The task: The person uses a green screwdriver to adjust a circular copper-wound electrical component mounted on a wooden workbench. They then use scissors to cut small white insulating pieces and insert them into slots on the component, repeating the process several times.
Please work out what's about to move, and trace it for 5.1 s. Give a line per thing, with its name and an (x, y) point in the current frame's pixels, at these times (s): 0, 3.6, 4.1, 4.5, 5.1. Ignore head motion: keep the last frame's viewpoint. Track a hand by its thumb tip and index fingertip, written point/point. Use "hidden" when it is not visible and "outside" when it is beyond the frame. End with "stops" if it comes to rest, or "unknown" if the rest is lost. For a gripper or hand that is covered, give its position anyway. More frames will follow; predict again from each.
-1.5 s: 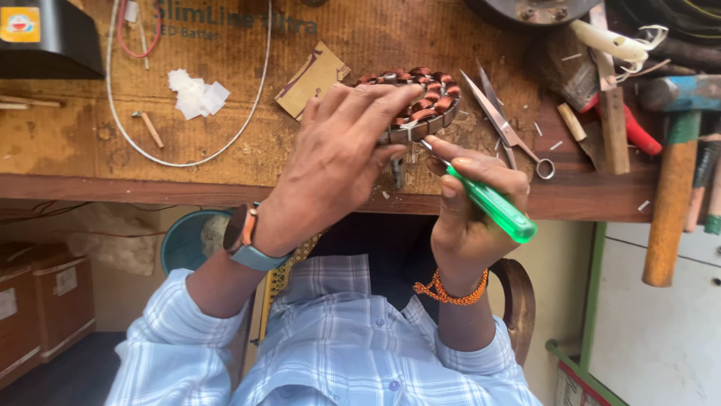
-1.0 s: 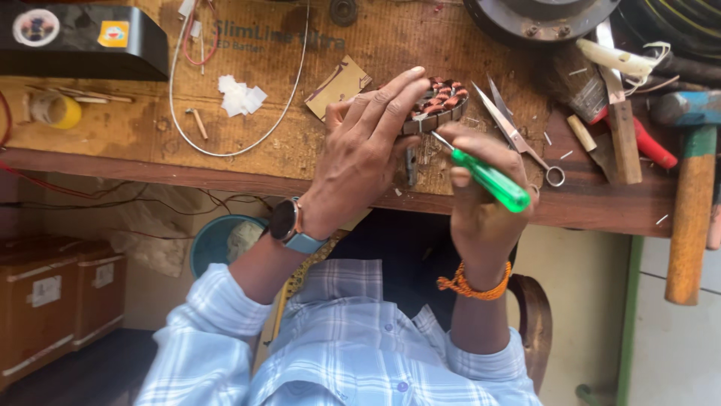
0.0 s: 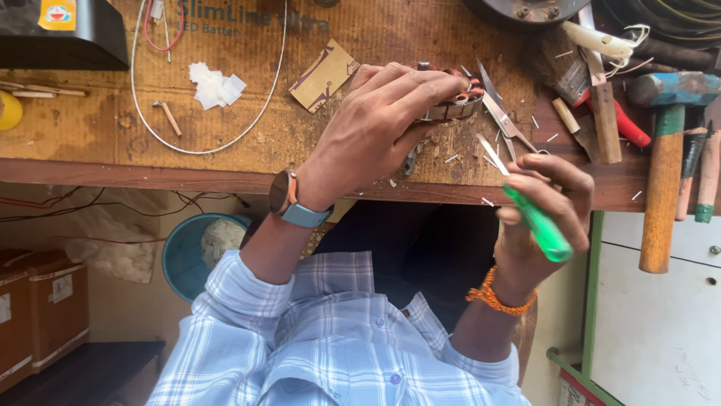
green-handled screwdriver: (527, 206) (511, 170) (511, 190) (482, 186) (421, 166)
circular copper-wound stator: (433, 99) (392, 101) (392, 96) (388, 97) (394, 95)
left hand: (436, 129)/(457, 80) outside (394, 131)/(407, 67) (391, 135)/(408, 72) (388, 129)/(407, 76)
right hand: (498, 209)/(520, 178) (494, 162)/(500, 147) (508, 200)/(501, 171) (486, 186)/(483, 177) (397, 155)/(397, 135)

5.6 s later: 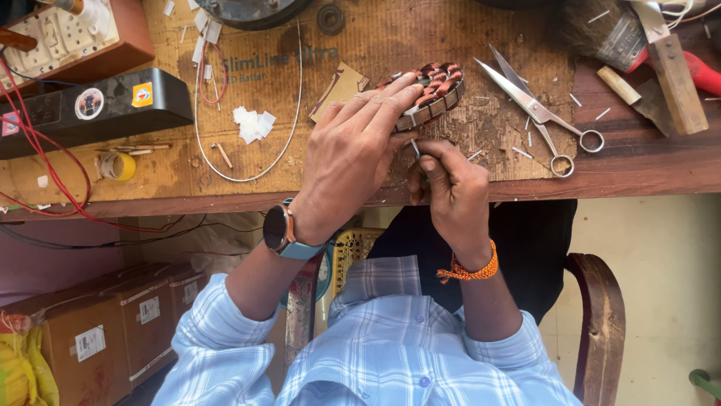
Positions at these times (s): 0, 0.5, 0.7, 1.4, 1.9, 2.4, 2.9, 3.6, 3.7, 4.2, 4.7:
green-handled screwdriver: (422, 165) (420, 155) (418, 153) (425, 155) (414, 161) (540, 53) stops
circular copper-wound stator: (417, 100) (413, 100) (412, 100) (415, 99) (411, 102) (413, 100) (397, 106) (397, 106) (397, 106) (406, 107) (408, 123)
small white insulating piece: hidden (406, 112) (406, 112) (406, 112) (406, 112) hidden hidden (422, 177) (423, 174) (429, 160) (435, 147)
left hand: (404, 137)/(412, 84) (398, 140)/(408, 86) (401, 140)/(406, 85) (399, 138)/(413, 81) (405, 135)/(404, 55) (413, 103)/(395, 92) (401, 102)/(394, 98) (418, 158)/(443, 165) (436, 166)/(446, 197) (413, 121)/(418, 73) (426, 137)/(408, 45)
right hand: (422, 157)/(413, 150) (422, 148)/(411, 147) (420, 146)/(409, 153) (424, 138)/(413, 154) (423, 156)/(410, 167) (477, 54)/(473, 48) (395, 48)/(407, 7) (417, 176)/(428, 161) (441, 181)/(450, 170) (508, 134)/(502, 118) (444, 138)/(452, 138)

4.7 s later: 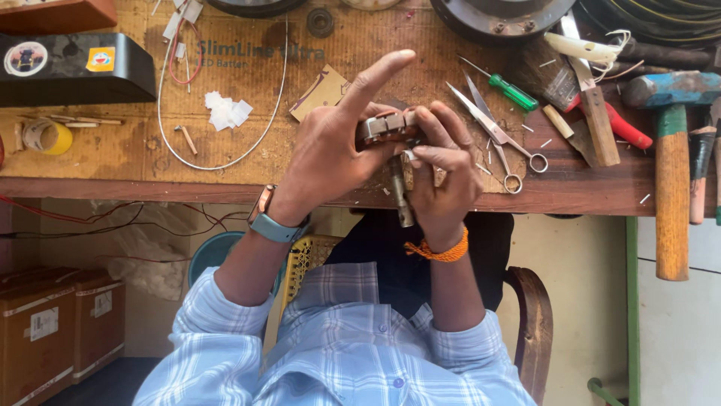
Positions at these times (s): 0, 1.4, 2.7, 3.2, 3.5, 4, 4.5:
circular copper-wound stator: (391, 127) (407, 121) (407, 125) (405, 129) (408, 130) (409, 127) (402, 127)
small white insulating piece: (410, 155) (408, 161) (442, 128) (437, 131) (445, 133) (436, 126) (424, 129)
left hand: (401, 145)/(400, 55) (417, 139)/(410, 43) (420, 136)/(429, 100) (423, 140)/(433, 102) (428, 144)/(437, 105) (431, 136)/(438, 102) (411, 135)/(420, 103)
right hand: (417, 148)/(424, 149) (414, 160)/(422, 156) (445, 129)/(453, 121) (448, 130)/(448, 119) (454, 130)/(455, 126) (447, 129)/(449, 121) (434, 130)/(442, 124)

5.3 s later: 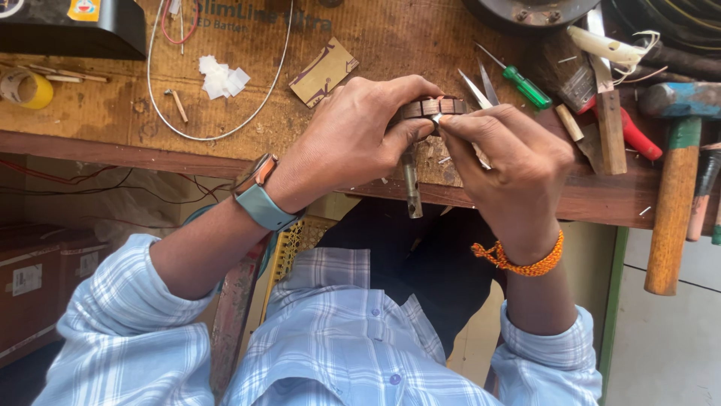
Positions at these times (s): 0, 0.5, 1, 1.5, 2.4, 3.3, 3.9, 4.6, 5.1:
circular copper-wound stator: (415, 113) (429, 107) (442, 110) (458, 111) (435, 114) (464, 107) (466, 110) (462, 121) (470, 121)
small white insulating piece: (436, 118) (451, 114) (460, 119) (472, 116) (454, 121) (469, 115) (481, 115) (473, 120) (480, 119)
left hand: (425, 128)/(435, 93) (443, 117)/(446, 95) (443, 125)/(439, 103) (460, 127)/(442, 108) (433, 125)/(445, 101) (440, 124)/(437, 109) (456, 126)/(446, 113) (454, 133)/(447, 110) (450, 129)/(452, 107)
right hand: (443, 124)/(450, 115) (455, 121)/(465, 112) (460, 118)/(471, 119) (477, 122)/(479, 119) (456, 122)/(467, 120) (476, 116)/(478, 115) (483, 120)/(490, 114) (476, 124)/(486, 121) (484, 122)/(491, 119)

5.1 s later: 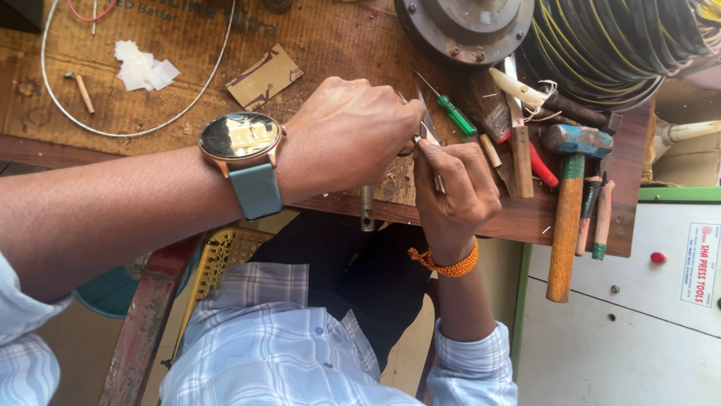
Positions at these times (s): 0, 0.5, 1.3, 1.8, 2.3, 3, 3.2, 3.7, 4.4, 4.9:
circular copper-wound stator: (408, 141) (375, 205) (371, 186) (405, 145) (381, 180) (380, 189) (379, 180) (384, 174) (384, 145) (357, 145)
small white insulating piece: (417, 140) hidden hidden (416, 134) (423, 129) hidden hidden hidden (405, 134) (366, 154)
left hand: (389, 147)/(392, 126) (397, 150)/(395, 131) (392, 146)/(396, 129) (388, 139)/(394, 118) (397, 137)/(402, 116) (400, 146)/(400, 133) (397, 143)/(396, 132) (397, 138)/(403, 119) (379, 135)/(385, 112) (356, 167)/(379, 123)
right hand: (420, 143)/(427, 141) (426, 148)/(428, 145) (419, 138)/(419, 137) (426, 143)/(423, 133) (428, 136)/(426, 129) (430, 142)/(433, 139) (430, 143)/(430, 131) (435, 134)/(429, 123) (411, 136)/(426, 116) (367, 166)/(392, 123)

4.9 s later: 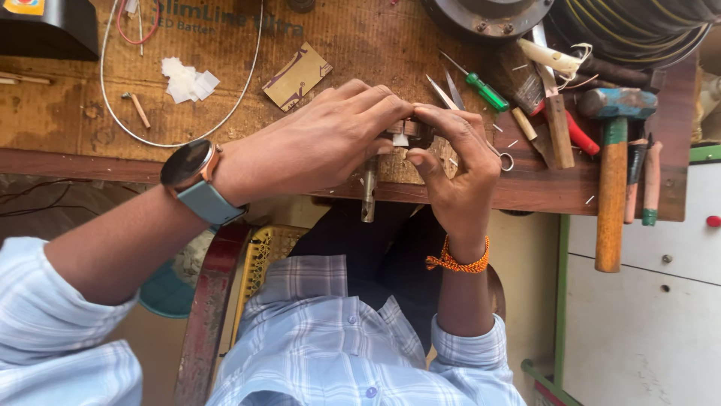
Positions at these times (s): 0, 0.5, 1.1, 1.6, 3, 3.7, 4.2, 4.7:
circular copper-wound stator: (391, 132) (375, 134) (365, 149) (366, 148) (374, 156) stops
small white insulating piece: (400, 140) (387, 147) (371, 165) (373, 165) (386, 181) stops
left hand: (392, 154)/(410, 108) (392, 157)/(372, 102) (373, 171)/(358, 126) (375, 170)/(359, 125) (387, 189)/(372, 149) (387, 181)/(368, 147) (381, 195)/(378, 152) (384, 191)/(374, 151)
right hand: (402, 152)/(423, 106) (387, 153)/(405, 114) (368, 168)/(390, 133) (372, 162)/(388, 132) (381, 177)/(401, 148) (385, 173)/(401, 155) (387, 177)/(402, 156) (378, 181)/(397, 157)

